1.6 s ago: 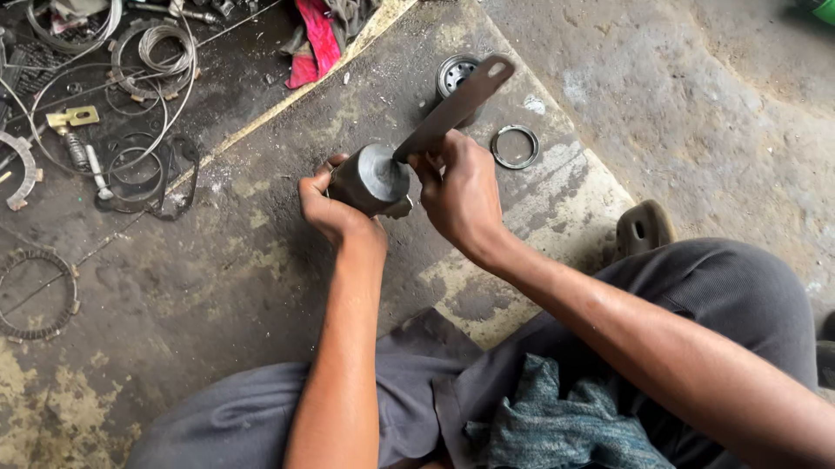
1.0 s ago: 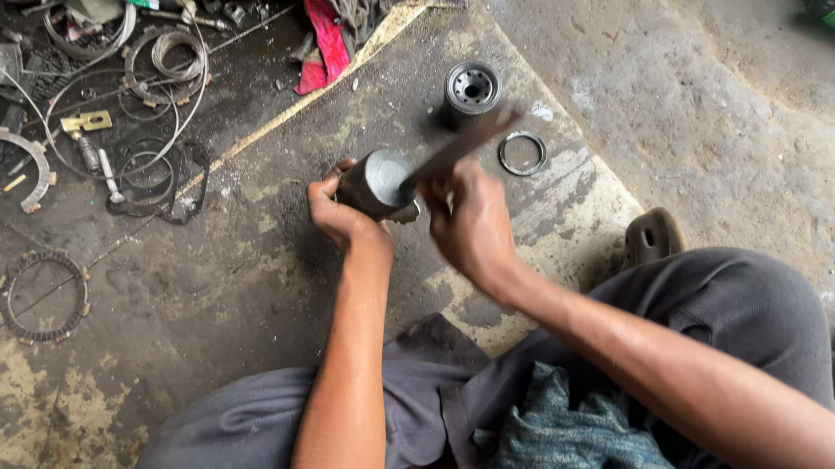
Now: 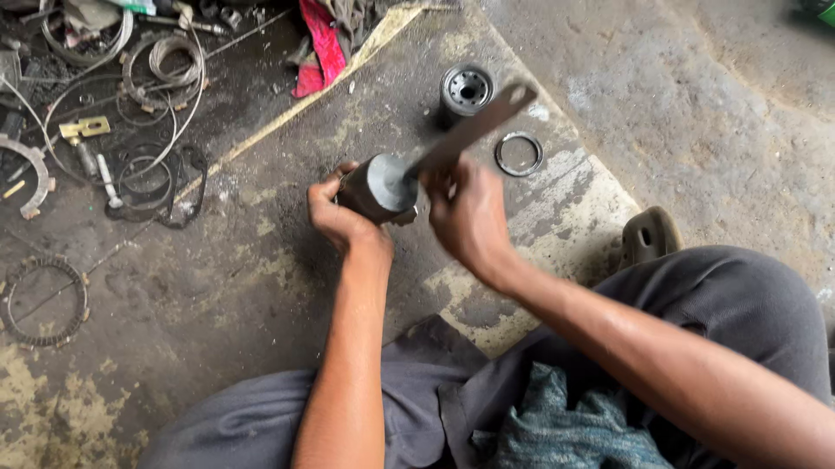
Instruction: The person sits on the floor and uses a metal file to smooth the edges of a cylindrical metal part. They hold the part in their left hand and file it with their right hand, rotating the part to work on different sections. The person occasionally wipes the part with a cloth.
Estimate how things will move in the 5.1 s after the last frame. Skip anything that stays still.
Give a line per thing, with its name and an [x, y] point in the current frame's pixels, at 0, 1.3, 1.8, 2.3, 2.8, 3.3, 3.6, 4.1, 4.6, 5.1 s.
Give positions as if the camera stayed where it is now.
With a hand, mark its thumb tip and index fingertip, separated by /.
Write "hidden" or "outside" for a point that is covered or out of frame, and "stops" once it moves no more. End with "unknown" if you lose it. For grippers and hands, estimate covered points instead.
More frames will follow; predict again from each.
long flat metal file: [470, 130] [466, 145] [466, 152] [471, 143] [478, 121] [478, 124] [486, 121] [485, 112] [499, 110] [500, 120]
left hand: [328, 180]/[350, 162] [329, 178]/[351, 159] [328, 180]/[350, 161] [329, 179]/[348, 161] [332, 180]/[355, 162] [334, 180]/[355, 164] [338, 176]/[355, 160] [334, 176]/[351, 161] [344, 174]/[363, 159] [344, 175]/[363, 160]

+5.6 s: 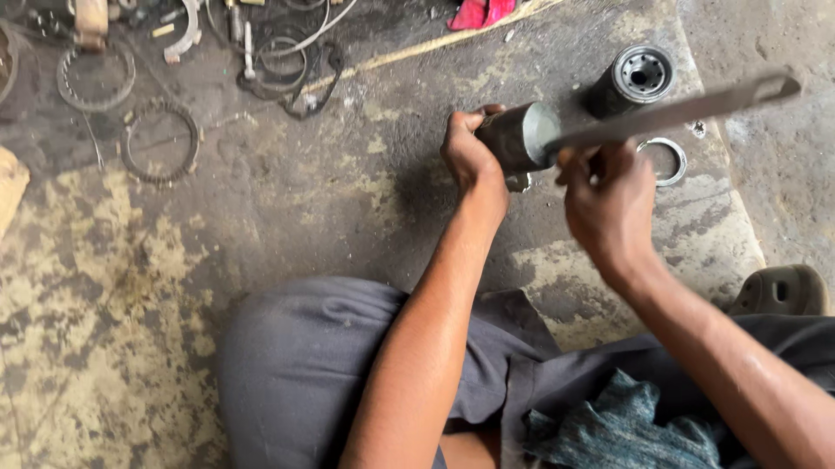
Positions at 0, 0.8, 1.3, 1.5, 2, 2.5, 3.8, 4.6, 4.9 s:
long flat metal file: [672, 115] [676, 95] [684, 95] [671, 123] [665, 115] [662, 124] [679, 87] [649, 126] [634, 133]
right hand: [571, 152]/[575, 150] [570, 142]/[580, 145] [578, 142]/[583, 146] [573, 155]/[579, 151] [565, 151]/[572, 153] [561, 156]/[569, 159] [572, 133]/[581, 135] [574, 141]/[580, 143] [569, 146]/[564, 147]

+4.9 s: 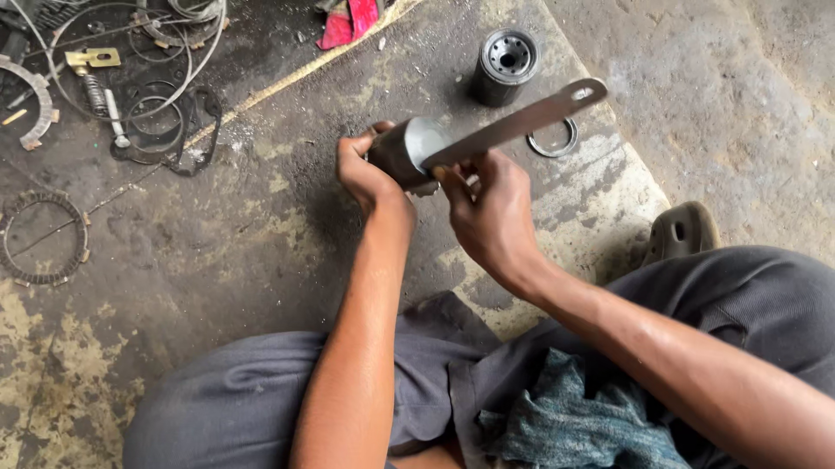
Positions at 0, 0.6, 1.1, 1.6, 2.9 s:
long flat metal file: [514, 126] [514, 80] [510, 80] [503, 88] [535, 80]
right hand: [458, 151]/[454, 152] [458, 139]/[464, 141] [453, 135]/[459, 145] [451, 144]/[460, 147] [452, 135]/[462, 133]

